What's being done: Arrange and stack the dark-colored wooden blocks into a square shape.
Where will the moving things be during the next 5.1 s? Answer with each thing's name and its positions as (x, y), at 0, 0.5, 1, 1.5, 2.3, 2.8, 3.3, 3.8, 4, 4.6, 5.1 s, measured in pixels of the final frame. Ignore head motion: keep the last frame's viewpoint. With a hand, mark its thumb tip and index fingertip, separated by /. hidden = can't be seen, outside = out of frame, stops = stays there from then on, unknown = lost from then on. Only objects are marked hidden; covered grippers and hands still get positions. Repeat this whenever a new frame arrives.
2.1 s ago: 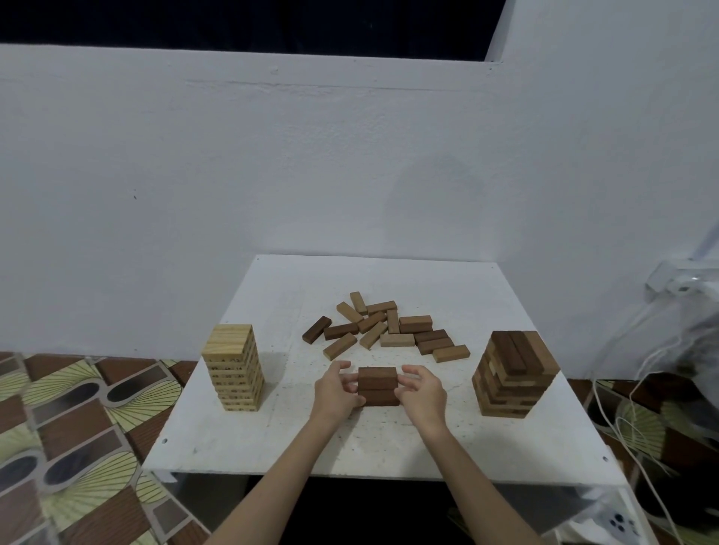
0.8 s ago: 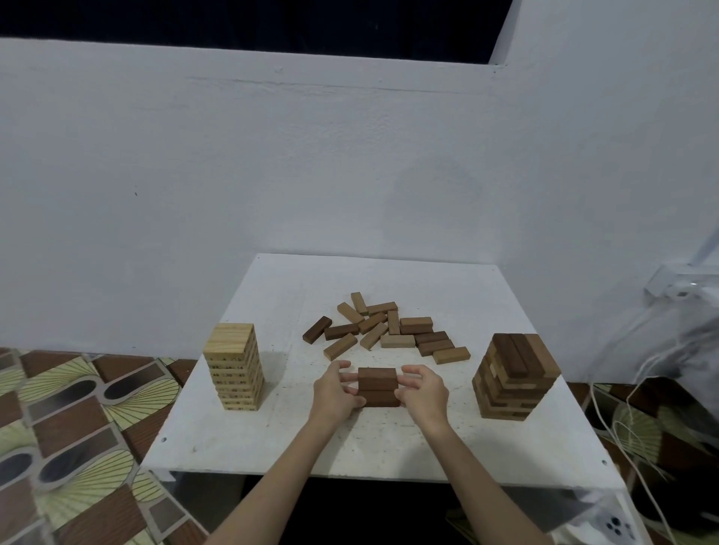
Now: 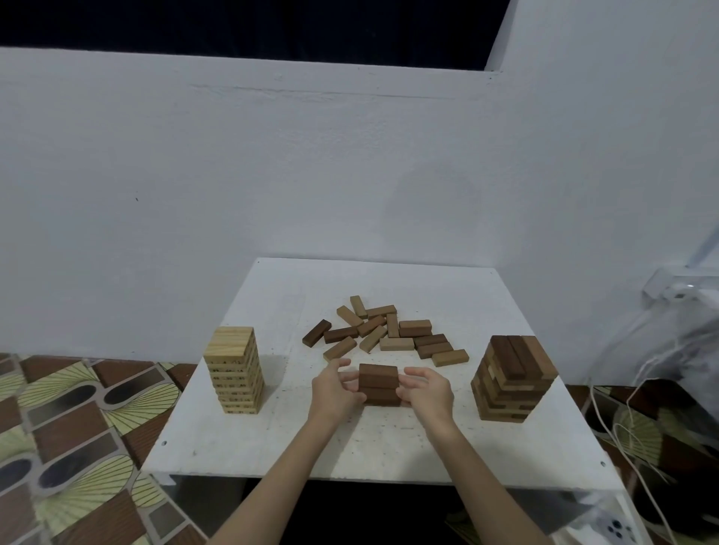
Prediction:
three dark brown wooden blocks: (380, 383) (402, 329) (496, 329) (531, 347) stops
left hand: (361, 398)/(348, 363) (386, 345)/(368, 309) (480, 345)/(453, 304) (524, 359)/(490, 318) (517, 334)/(477, 311) (498, 339)/(498, 340) (514, 340)/(504, 336) (510, 303)/(479, 284) (534, 376)/(505, 294) (522, 386)/(503, 305) (537, 387)/(509, 309)
right hand: (397, 393)/(402, 373) (426, 337)/(430, 317) (521, 338)/(524, 317) (556, 354)/(556, 335) (562, 340)/(564, 325) (591, 333)/(548, 326) (578, 335)/(535, 324) (572, 326)/(570, 301) (554, 376)/(540, 293) (548, 386)/(517, 303) (546, 387)/(515, 304)

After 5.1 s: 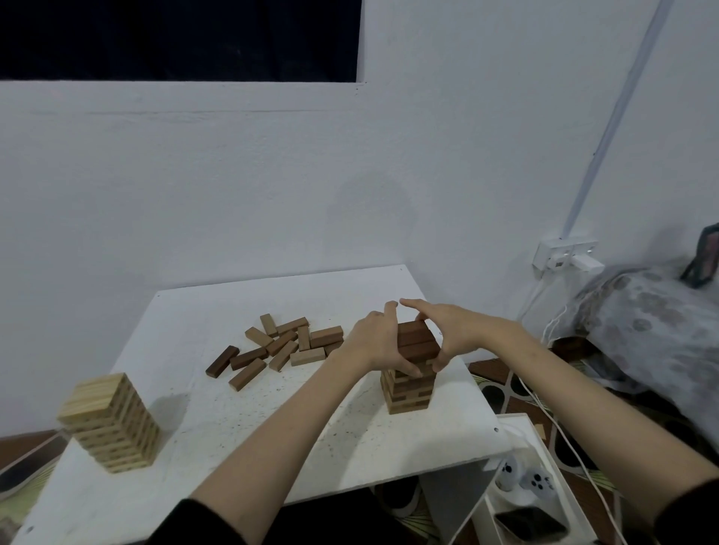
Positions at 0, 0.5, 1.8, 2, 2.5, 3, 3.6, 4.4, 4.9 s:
left hand: (422, 373)/(396, 304) (394, 299)/(369, 287) (372, 330)/(399, 326) (369, 350)/(391, 337) (385, 355)/(423, 348) (374, 361)/(415, 358) (376, 368)/(418, 363) (313, 355)/(315, 344) (317, 352)/(332, 338)
right hand: (433, 371)/(401, 298) (441, 354)/(428, 286) (460, 327)/(435, 318) (461, 340)/(426, 335) (444, 346)/(408, 349) (452, 354)/(411, 354) (442, 361)/(407, 365) (384, 308)/(374, 295) (353, 378)/(365, 364)

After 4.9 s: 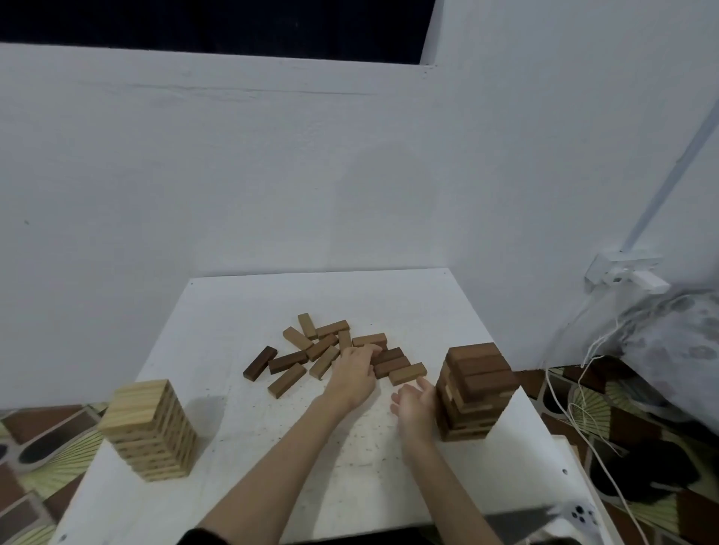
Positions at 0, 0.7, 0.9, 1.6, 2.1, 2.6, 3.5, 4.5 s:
three mixed brown wooden blocks: (393, 365) (393, 369) (385, 382) (328, 423) stops
left hand: (365, 364)/(380, 348) (363, 371)/(372, 351) (354, 387)/(363, 364) (289, 430)/(298, 404) (332, 464)/(315, 383) (334, 459)/(327, 378) (329, 467)/(325, 381) (325, 460)/(318, 386)
right hand: (402, 394)/(413, 379) (393, 387)/(397, 368) (390, 393)/(396, 377) (357, 415)/(358, 398) (337, 439)/(344, 368) (328, 459)/(335, 361) (332, 458)/(331, 370) (326, 461)/(327, 372)

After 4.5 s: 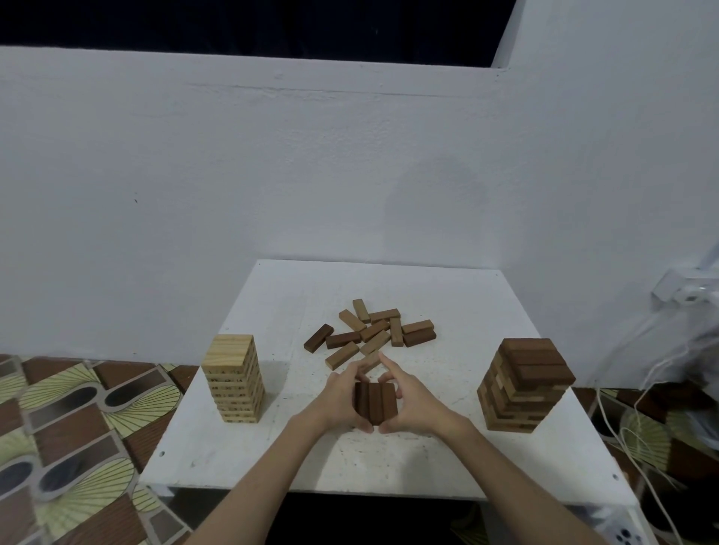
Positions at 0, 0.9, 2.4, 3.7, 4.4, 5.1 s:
three mixed brown wooden blocks: (375, 401) (376, 401) (548, 341) (543, 356) stops
left hand: (373, 431)/(369, 364) (377, 431)/(367, 365) (562, 372)/(526, 285) (543, 390)/(511, 305) (561, 356)/(497, 288) (524, 345)/(510, 332)
right hand: (376, 431)/(380, 352) (378, 431)/(383, 354) (555, 371)/(547, 283) (559, 390)/(538, 303) (558, 352)/(558, 289) (615, 326)/(551, 319)

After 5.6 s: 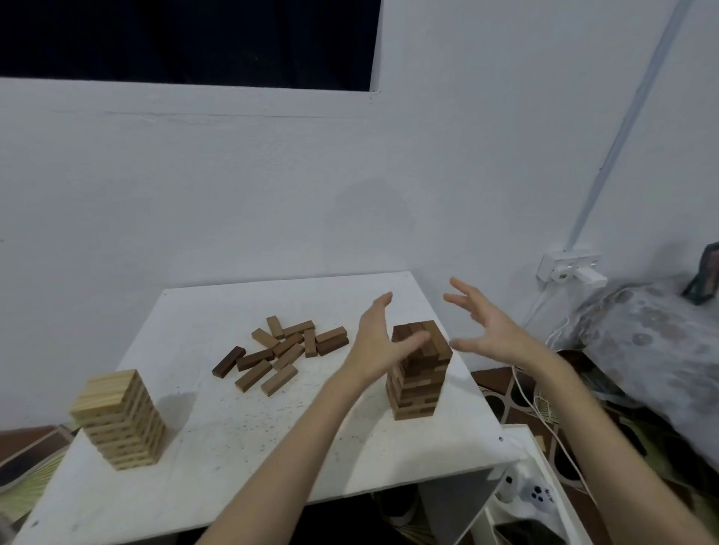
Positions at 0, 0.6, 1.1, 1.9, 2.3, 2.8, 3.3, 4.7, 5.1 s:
three brown wooden blocks: (250, 363) (250, 363) (250, 363) (240, 360) (245, 365) (247, 410) (257, 418) (262, 430) (253, 428)
pile of loose wooden blocks: (290, 347) (290, 347) (290, 347) (284, 343) (284, 348) (290, 386) (296, 385) stops
left hand: (430, 330)/(390, 288) (439, 368)/(409, 297) (404, 324)/(372, 284) (277, 338)/(270, 321) (283, 349)/(277, 331) (288, 378)/(283, 367) (238, 396)/(236, 388) (265, 454)/(258, 394) (245, 448)/(241, 392)
right hand: (445, 343)/(445, 285) (442, 369)/(416, 294) (414, 339)/(403, 275) (290, 336)/(300, 318) (288, 340)/(293, 327) (296, 375)/(300, 357) (307, 418)/(305, 386) (276, 442)/(267, 386) (279, 437)/(261, 391)

